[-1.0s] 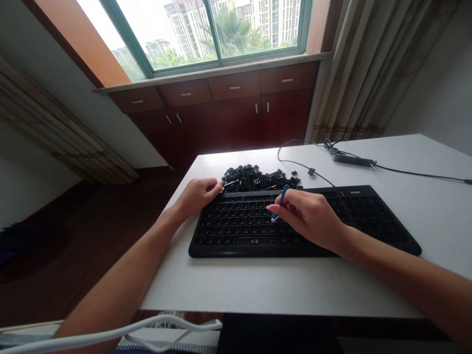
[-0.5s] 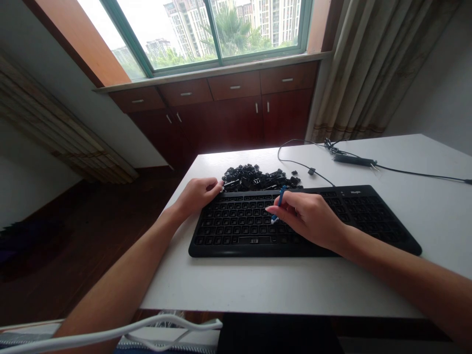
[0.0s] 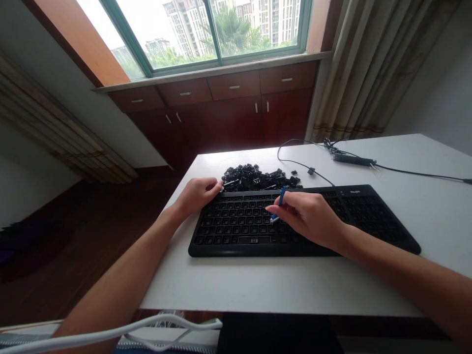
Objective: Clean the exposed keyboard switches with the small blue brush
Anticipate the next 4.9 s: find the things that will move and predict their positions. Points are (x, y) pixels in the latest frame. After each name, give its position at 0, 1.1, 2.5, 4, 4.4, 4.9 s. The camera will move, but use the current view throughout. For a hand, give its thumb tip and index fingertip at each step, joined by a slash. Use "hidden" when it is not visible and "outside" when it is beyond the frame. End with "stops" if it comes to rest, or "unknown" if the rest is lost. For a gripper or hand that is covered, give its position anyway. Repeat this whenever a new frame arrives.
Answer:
right hand: (273, 212)/(280, 214) (277, 206)/(285, 212) (278, 210)/(272, 212) (275, 215)/(262, 207) (276, 212)/(270, 213) (276, 213)/(271, 215)

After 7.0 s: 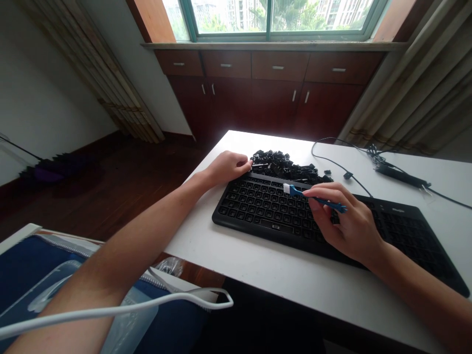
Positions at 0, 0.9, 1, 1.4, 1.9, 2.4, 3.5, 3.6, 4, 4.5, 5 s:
small blue brush with white bristles: (313, 198) (304, 204) (303, 204) (303, 205) (302, 207) (302, 208) (303, 208) (303, 208) (301, 209) stops
right hand: (313, 209)/(307, 197) (307, 213)/(296, 203) (307, 214)/(296, 203) (307, 214)/(295, 203) (306, 217)/(293, 206) (305, 218)/(293, 206) (307, 219)/(294, 208) (307, 220)/(294, 209) (304, 218)/(292, 207) (304, 220)/(290, 210) (311, 219)/(290, 210)

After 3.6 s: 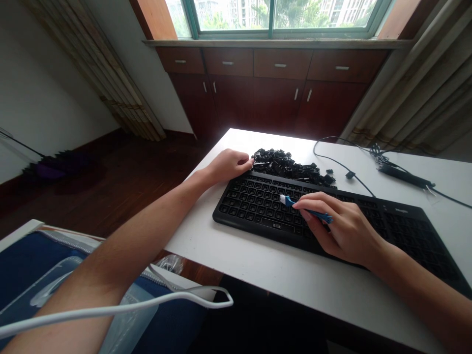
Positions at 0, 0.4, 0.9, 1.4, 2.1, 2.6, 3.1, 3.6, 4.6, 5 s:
right hand: (309, 220)/(296, 208) (306, 217)/(294, 205) (306, 219)/(291, 209) (313, 218)/(292, 209) (309, 215)/(299, 205) (304, 220)/(293, 211) (314, 210)/(300, 198) (311, 215)/(302, 208) (310, 210)/(302, 198) (309, 212)/(300, 199)

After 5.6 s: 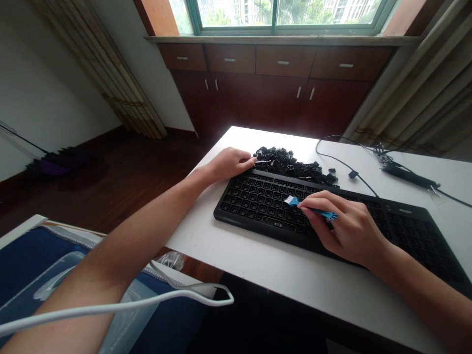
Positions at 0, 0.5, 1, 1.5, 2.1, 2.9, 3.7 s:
small blue brush with white bristles: (310, 207) (310, 209) (313, 204) (311, 209) (313, 208) (316, 197) (272, 154)
left hand: (256, 161)/(243, 169) (257, 161)/(253, 162) (257, 163)/(252, 165) (257, 159)/(246, 166) (268, 169)/(257, 174) (270, 177)/(268, 175) (253, 150)/(251, 148)
right hand: (309, 216)/(303, 208) (309, 216)/(303, 209) (312, 212)/(303, 202) (310, 214)/(302, 206) (313, 214)/(304, 208) (312, 204)/(307, 197) (268, 152)/(279, 164)

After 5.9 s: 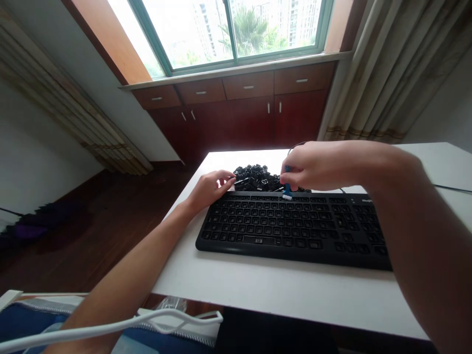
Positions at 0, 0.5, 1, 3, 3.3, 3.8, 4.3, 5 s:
small blue brush with white bristles: hidden hidden hidden (276, 187) (272, 192) (261, 190) (253, 207) (258, 197)

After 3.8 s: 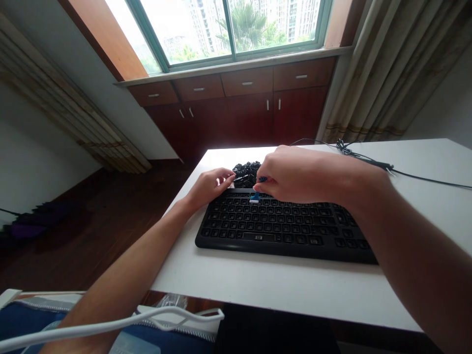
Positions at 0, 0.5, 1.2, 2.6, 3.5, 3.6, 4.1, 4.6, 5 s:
small blue brush with white bristles: (259, 188) (251, 205) (256, 194) (253, 198) (264, 204) (264, 211) (259, 206) stops
right hand: (260, 192)/(270, 189) (252, 204)/(258, 197) (259, 193)/(268, 192) (257, 203)/(261, 200) (269, 208)/(263, 199) (272, 211)/(266, 205) (270, 204)/(265, 204) (267, 208)/(264, 203) (268, 198)/(273, 201)

